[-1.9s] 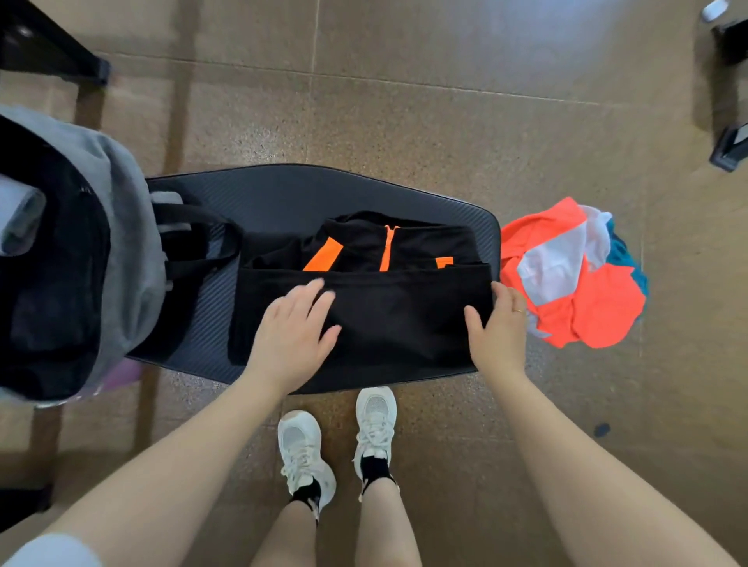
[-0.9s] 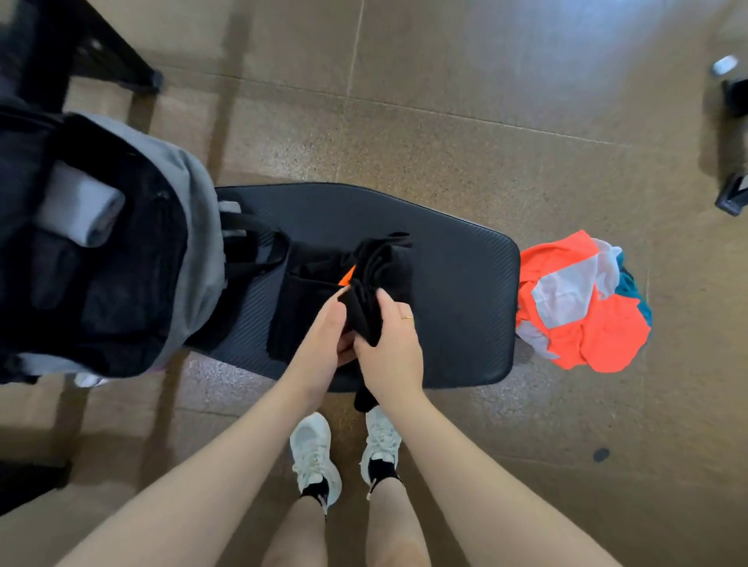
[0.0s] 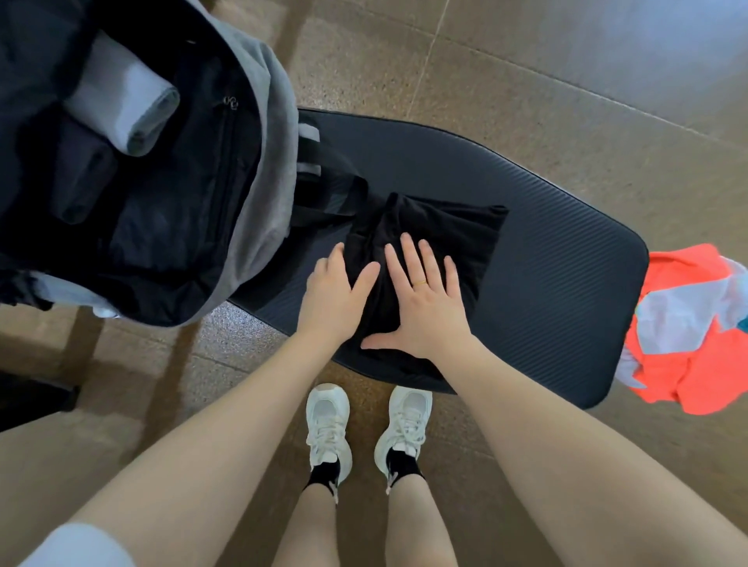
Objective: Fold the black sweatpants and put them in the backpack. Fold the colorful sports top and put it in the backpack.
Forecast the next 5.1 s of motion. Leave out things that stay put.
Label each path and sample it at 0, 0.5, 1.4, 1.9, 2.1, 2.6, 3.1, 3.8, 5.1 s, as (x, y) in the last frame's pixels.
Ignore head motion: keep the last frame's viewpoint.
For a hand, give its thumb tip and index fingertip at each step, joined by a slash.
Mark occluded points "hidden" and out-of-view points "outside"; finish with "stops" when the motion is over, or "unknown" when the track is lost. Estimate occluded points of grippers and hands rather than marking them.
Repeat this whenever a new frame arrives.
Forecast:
black sweatpants with orange trim: (415, 284) (421, 295) (131, 147) (158, 125) (171, 136) (196, 139) (149, 133) stops
orange, teal and white sports top: (692, 327) (692, 327) (692, 327) (692, 327) (692, 327) (692, 327) (692, 327) (708, 330) outside
left hand: (371, 263)/(341, 239) (396, 287)/(371, 254) (98, 187)/(60, 161) (201, 219)/(175, 119) (221, 210)/(186, 115) (252, 179)/(234, 117) (396, 191)/(424, 134) (726, 294)/(722, 287) unknown
right hand: (360, 338)/(394, 239) (457, 278)/(480, 272) (145, 111)/(152, 20) (190, 100)/(196, 53) (287, 149)/(271, 147) (318, 127)/(292, 130) (480, 231)/(467, 198) outside unknown

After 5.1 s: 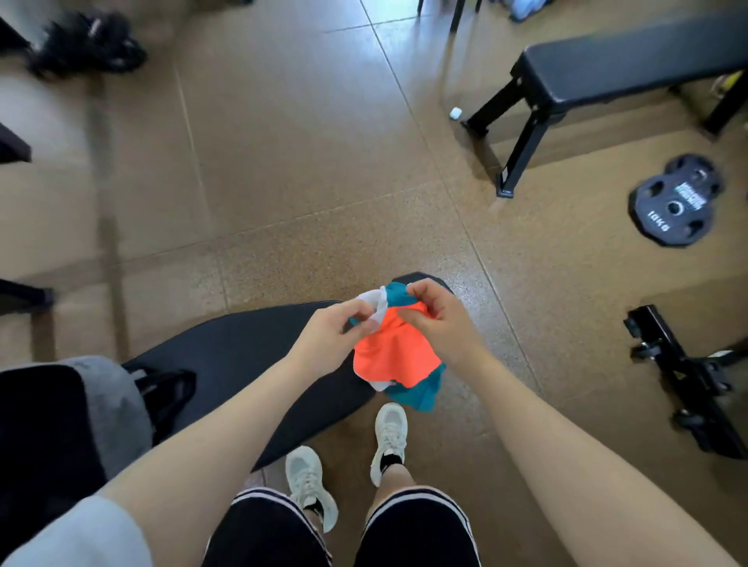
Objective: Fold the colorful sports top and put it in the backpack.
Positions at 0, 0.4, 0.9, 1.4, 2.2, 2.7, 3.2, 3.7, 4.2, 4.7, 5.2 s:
orange, teal and white sports top: (397, 348) (334, 400) (346, 383) (338, 382) (293, 390) (301, 397) (375, 448) (378, 531) outside (310, 390) (247, 366)
left hand: (376, 322)/(374, 330) (342, 305)/(333, 327) (295, 254)/(299, 267) (305, 274)/(310, 254) (297, 337)/(310, 336) (260, 419)/(266, 394) (248, 435)/(261, 438) outside outside (244, 413)/(244, 410) (183, 364)/(176, 376)
right hand: (399, 314)/(401, 300) (379, 299)/(373, 295) (384, 343)/(383, 333) (368, 297)/(371, 322) (350, 348)/(339, 310) (329, 348)/(320, 355) (466, 399)/(456, 430) outside/(449, 490) (619, 440)/(616, 445) (295, 291)/(282, 293) (227, 307)/(195, 290)

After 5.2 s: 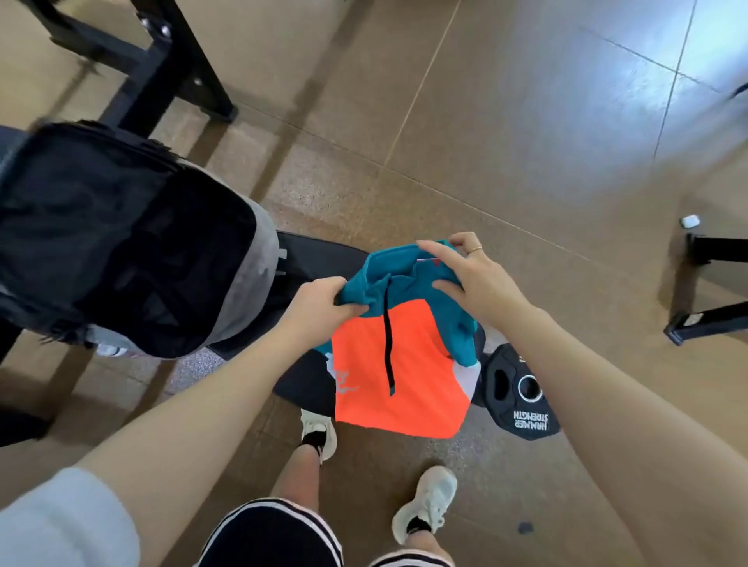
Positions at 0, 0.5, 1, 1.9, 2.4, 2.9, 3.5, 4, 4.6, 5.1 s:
orange, teal and white sports top: (400, 341) (507, 416) (626, 522) (598, 477) (352, 356) (358, 343) (373, 334) (371, 327) (371, 331) (379, 336)
left hand: (366, 303)/(349, 306) (479, 398)/(491, 353) (568, 541)/(527, 498) (486, 449)/(492, 453) (253, 357)/(247, 353) (325, 343)/(333, 337) (371, 354)/(360, 340) (344, 347)/(349, 351) (323, 412)/(322, 412) (383, 402)/(381, 398)
right hand: (437, 280)/(423, 242) (590, 320)/(559, 311) (712, 392)/(725, 407) (602, 310)/(605, 303) (320, 274)/(318, 267) (395, 275)/(388, 265) (435, 252)/(439, 253) (424, 283)/(415, 277) (432, 398)/(420, 377) (461, 417)/(464, 410)

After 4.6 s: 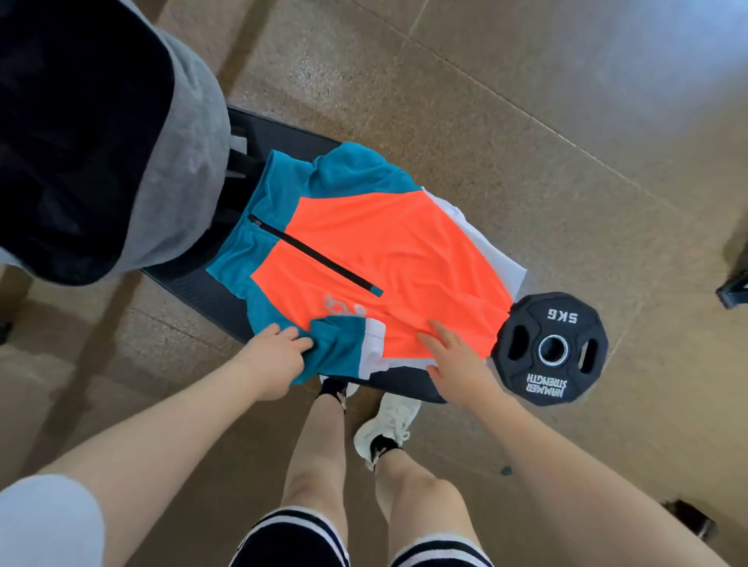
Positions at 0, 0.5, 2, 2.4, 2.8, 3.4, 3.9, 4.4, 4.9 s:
orange, teal and white sports top: (362, 269) (372, 277) (381, 282) (380, 287) (368, 286) (359, 314) (358, 320) (364, 300) (374, 284)
left hand: (289, 369)/(291, 365) (368, 362)/(367, 353) (390, 301)/(376, 234) (280, 352)/(247, 330) (282, 364)/(277, 351) (271, 401)/(282, 397) (266, 395)/(281, 400) (273, 343)/(260, 312) (302, 322)/(312, 296)
right hand: (432, 362)/(420, 332) (465, 384)/(470, 375) (532, 259)/(530, 250) (377, 377)/(360, 357) (346, 383)/(336, 342) (315, 390)/(322, 361) (328, 424)/(315, 391) (333, 293)/(355, 269) (372, 326)/(385, 308)

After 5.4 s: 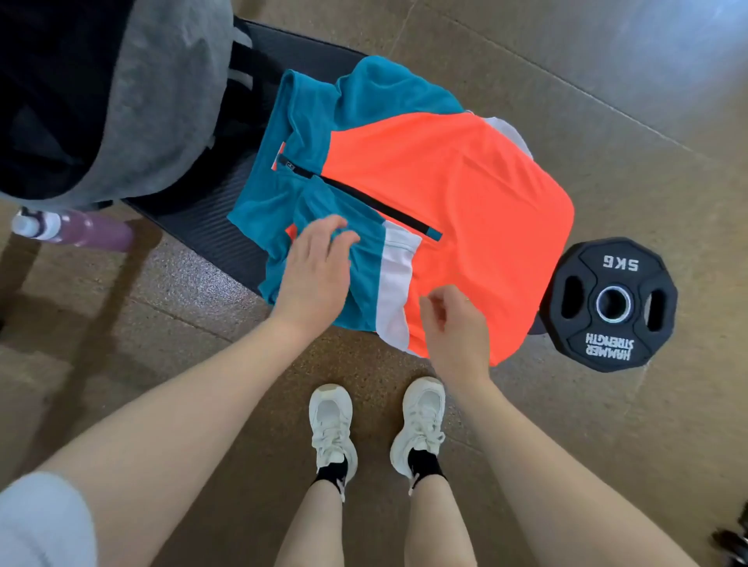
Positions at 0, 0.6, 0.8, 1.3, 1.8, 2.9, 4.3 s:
orange, teal and white sports top: (411, 216) (411, 222) (408, 215) (419, 223) (415, 219) (427, 216) (399, 221)
left hand: (340, 260)/(347, 234) (379, 317)/(380, 271) (386, 318)/(380, 264) (415, 339)/(431, 334) (432, 348)/(408, 343) (471, 319)/(473, 303) (245, 274)/(234, 273)
right hand: (423, 298)/(424, 305) (428, 363)/(423, 356) (449, 350)/(450, 344) (455, 381)/(445, 377) (491, 368)/(493, 366) (535, 340)/(526, 356) (380, 360)/(375, 340)

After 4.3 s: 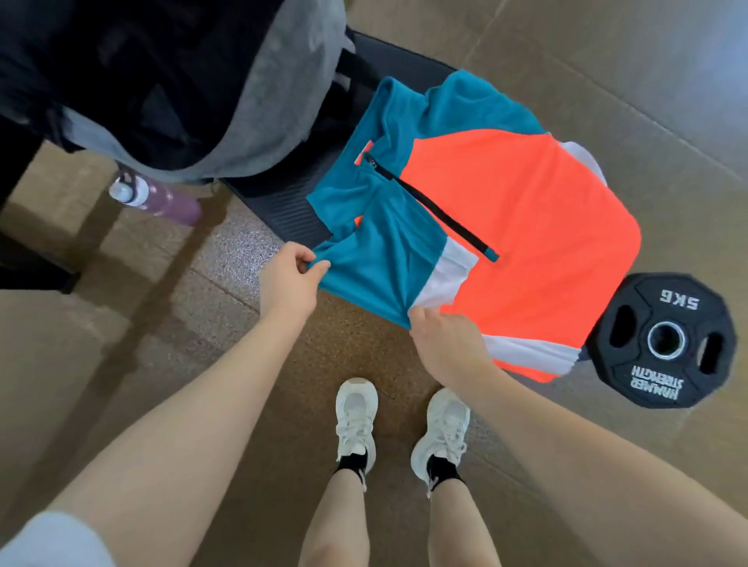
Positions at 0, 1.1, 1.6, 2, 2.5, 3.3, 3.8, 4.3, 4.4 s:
orange, teal and white sports top: (470, 228) (473, 237) (492, 211) (509, 187) (495, 205) (477, 223) (464, 228) (476, 220) (468, 231)
left hand: (321, 258)/(312, 256) (456, 105)/(448, 71) (486, 60)/(480, 77) (517, 63)/(503, 66) (433, 104)/(467, 117) (460, 82)/(460, 91) (460, 122)/(429, 151) (443, 155)/(455, 134) (412, 181)/(427, 161)
right hand: (430, 356)/(429, 337) (550, 138)/(543, 163) (565, 103)/(568, 91) (611, 51)/(608, 49) (529, 205)/(514, 193) (567, 177)/(574, 179) (508, 209)/(508, 212) (529, 243)/(533, 226) (527, 252)/(526, 247)

